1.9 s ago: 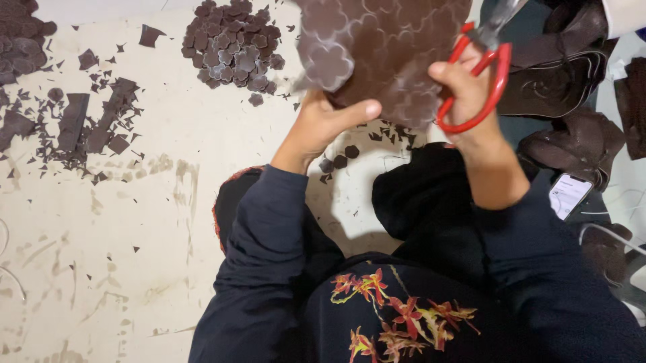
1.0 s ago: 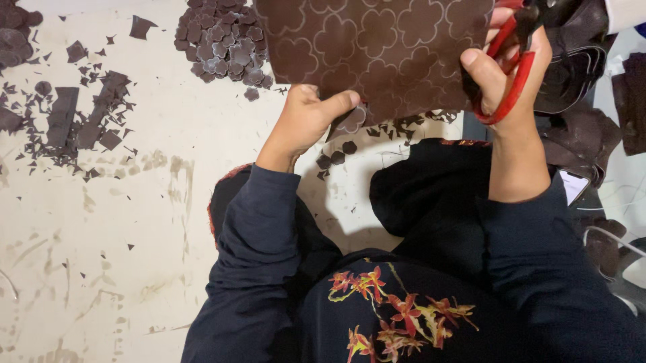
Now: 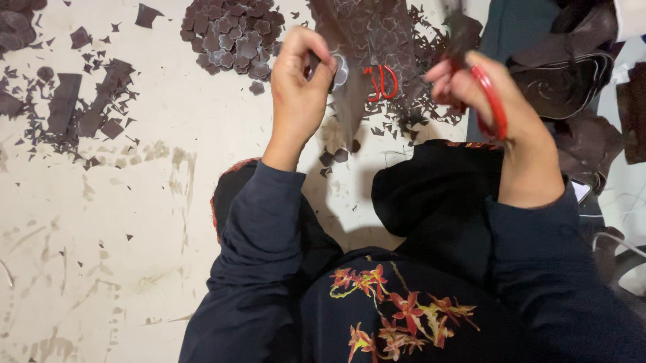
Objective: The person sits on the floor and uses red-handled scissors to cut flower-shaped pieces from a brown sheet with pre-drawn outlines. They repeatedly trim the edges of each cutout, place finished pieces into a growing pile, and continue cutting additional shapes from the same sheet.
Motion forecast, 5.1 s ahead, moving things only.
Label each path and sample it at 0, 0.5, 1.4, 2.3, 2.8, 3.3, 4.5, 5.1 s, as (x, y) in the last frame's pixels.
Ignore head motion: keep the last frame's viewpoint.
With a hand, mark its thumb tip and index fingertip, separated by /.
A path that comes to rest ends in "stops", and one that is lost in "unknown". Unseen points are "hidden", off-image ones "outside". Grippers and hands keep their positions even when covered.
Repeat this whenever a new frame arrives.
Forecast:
large red-handled scissors: (472, 69) (384, 114) (358, 95) (345, 73) (351, 70) (359, 72) (394, 54) (388, 51)
brown sheet with flower outlines: (348, 55) (311, 33) (304, 38) (313, 37) (345, 21) (343, 23) (377, 10) (372, 8)
brown flower-shaped cutout: (335, 73) (297, 73) (286, 58) (294, 19) (307, 21) (318, 24) (351, 13) (349, 12)
left hand: (333, 59)/(327, 49) (302, 66)/(298, 14) (291, 58)/(284, 9) (283, 20)/(282, 20) (293, 25)/(298, 23) (320, 20)/(314, 25) (352, 9)/(342, 9) (349, 11)/(340, 11)
right hand: (453, 79)/(433, 77) (395, 131)/(383, 114) (367, 98)/(361, 123) (348, 75)/(340, 98) (362, 74)/(344, 99) (367, 79)/(351, 100) (409, 56)/(384, 83) (402, 58)/(381, 79)

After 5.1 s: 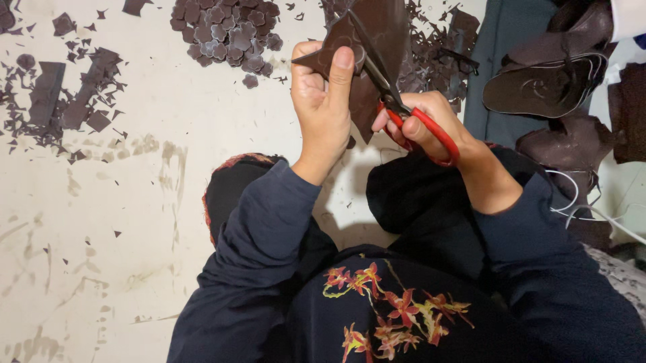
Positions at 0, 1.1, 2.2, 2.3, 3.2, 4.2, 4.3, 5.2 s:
large red-handled scissors: (394, 104) (377, 97) (349, 90) (343, 87) (337, 91) (323, 86) (322, 85) (314, 78)
brown sheet with flower outlines: (376, 52) (359, 58) (324, 71) (319, 71) (318, 72) (318, 62) (318, 62) (312, 67)
brown flower-shaped cutout: (346, 55) (328, 62) (306, 61) (303, 62) (300, 63) (298, 60) (298, 60) (292, 57)
left hand: (346, 55)/(335, 52) (336, 60)/(326, 43) (308, 61)/(301, 51) (305, 60)/(299, 57) (302, 62)/(298, 61) (300, 58)/(294, 58) (301, 58)/(295, 58) (294, 55)/(291, 54)
right hand: (411, 125)/(383, 129) (397, 113)/(380, 125) (363, 109)/(355, 113) (357, 108)/(351, 111) (349, 102)/(347, 116) (336, 92)/(338, 114) (333, 91)/(337, 114) (325, 86)/(318, 107)

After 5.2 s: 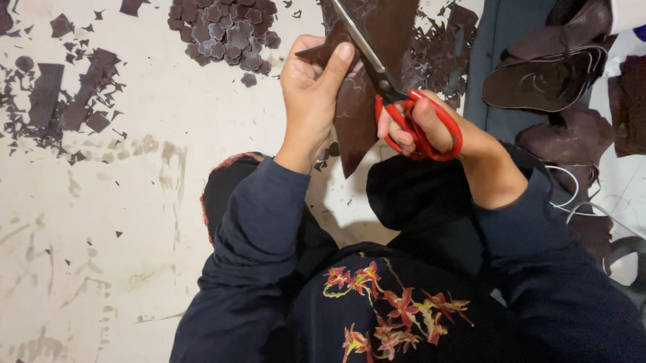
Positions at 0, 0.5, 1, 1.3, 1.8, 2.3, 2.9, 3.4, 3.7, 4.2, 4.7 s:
large red-handled scissors: (389, 91) (404, 91) (415, 41) (425, 48) (410, 72) (369, 101) (362, 105) (361, 107) (366, 107) stops
brown sheet with flower outlines: (371, 69) (319, 187) hidden hidden hidden hidden hidden hidden hidden hidden hidden
brown flower-shaped cutout: (341, 52) (323, 54) (374, 63) (377, 63) (350, 80) (326, 77) (330, 79) (329, 83) (329, 85) (324, 77) (328, 76)
left hand: (346, 48)/(338, 46) (341, 56)/(333, 49) (376, 72)/(367, 59) (360, 49)/(371, 48) (341, 70)/(338, 60) (331, 75)/(326, 67) (336, 78)/(329, 68) (335, 82)/(329, 70) (337, 85)/(330, 70) (329, 79)/(316, 61) (335, 79)/(321, 59)
right hand: (423, 108)/(384, 138) (392, 88)/(380, 106) (388, 64)/(393, 63) (394, 60)/(400, 70) (391, 84)/(380, 92) (370, 130)/(351, 113) (369, 137)/(349, 122) (383, 133)/(368, 134) (389, 137)/(370, 134) (390, 135)/(384, 134) (401, 136)/(378, 139)

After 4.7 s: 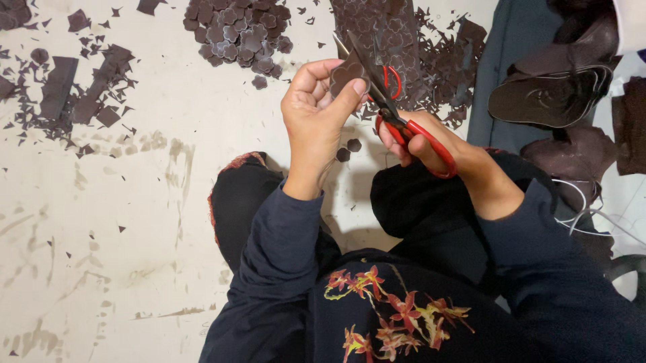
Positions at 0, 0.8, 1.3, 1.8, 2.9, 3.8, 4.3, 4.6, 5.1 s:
large red-handled scissors: (392, 114) (399, 116) (402, 116) (405, 117) (410, 120) (417, 121) (420, 120) (425, 120) (468, 91)
brown flower-shaped cutout: (349, 80) (352, 80) (352, 86) (345, 82) (349, 77) (360, 77) (366, 77) (369, 78) (398, 88)
left hand: (357, 82)/(343, 62) (361, 83)/(347, 63) (358, 79)/(355, 73) (353, 76)/(352, 74) (360, 80)/(346, 60) (373, 82)/(360, 62) (377, 80)/(364, 60) (381, 81)/(370, 61) (400, 100)/(398, 85)
right hand: (426, 144)/(397, 146) (435, 144)/(409, 151) (409, 148)/(409, 145) (415, 148)/(420, 145) (441, 153)/(418, 152) (463, 148)/(427, 165) (458, 145)/(432, 167) (466, 146)/(437, 168) (448, 112)/(428, 119)

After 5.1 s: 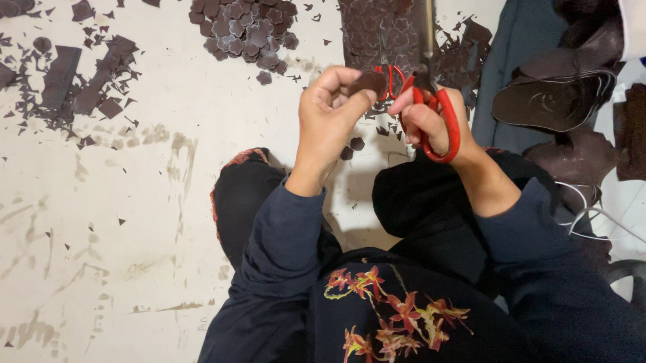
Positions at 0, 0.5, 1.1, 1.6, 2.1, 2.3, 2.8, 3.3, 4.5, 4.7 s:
large red-handled scissors: (427, 89) (424, 92) (388, 110) (388, 112) (388, 113) (387, 113) (397, 110) (407, 109) stops
brown flower-shaped cutout: (367, 85) (364, 81) (349, 75) (349, 76) (348, 79) (347, 78) (348, 77) (345, 76) (364, 80) (363, 81)
left hand: (369, 94)/(368, 82) (368, 82)/(367, 73) (360, 77)/(349, 62) (360, 80)/(348, 63) (359, 80)/(348, 63) (358, 81)/(348, 64) (360, 81)/(351, 63) (354, 82)/(339, 63) (371, 86)/(369, 80) (369, 87)/(367, 82)
right hand: (409, 105)/(397, 111) (403, 113)/(394, 109) (396, 143)/(370, 129) (404, 142)/(388, 140) (405, 139)/(394, 144) (405, 140)/(395, 144) (412, 138)/(407, 140) (417, 135)/(419, 139) (433, 138)/(400, 144) (435, 136)/(411, 146)

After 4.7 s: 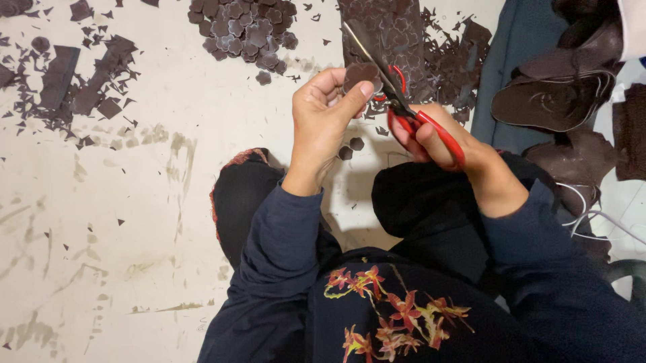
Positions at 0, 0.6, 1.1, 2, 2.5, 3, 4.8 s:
large red-handled scissors: (401, 106) (402, 104) (404, 106) (410, 95) (413, 97) (414, 102) (324, 210)
brown flower-shaped cutout: (362, 79) (356, 68) (355, 68) (348, 68) (364, 69) (363, 73) (20, 11)
left hand: (368, 85)/(366, 80) (362, 76)/(359, 63) (361, 76)/(359, 63) (353, 76)/(356, 60) (361, 81)/(349, 57) (358, 76)/(355, 55) (12, 4)/outside
right hand: (432, 132)/(409, 143) (418, 138)/(387, 129) (421, 138)/(387, 131) (427, 124)/(395, 125) (422, 129)/(396, 119) (424, 132)/(402, 130) (306, 292)/(319, 251)

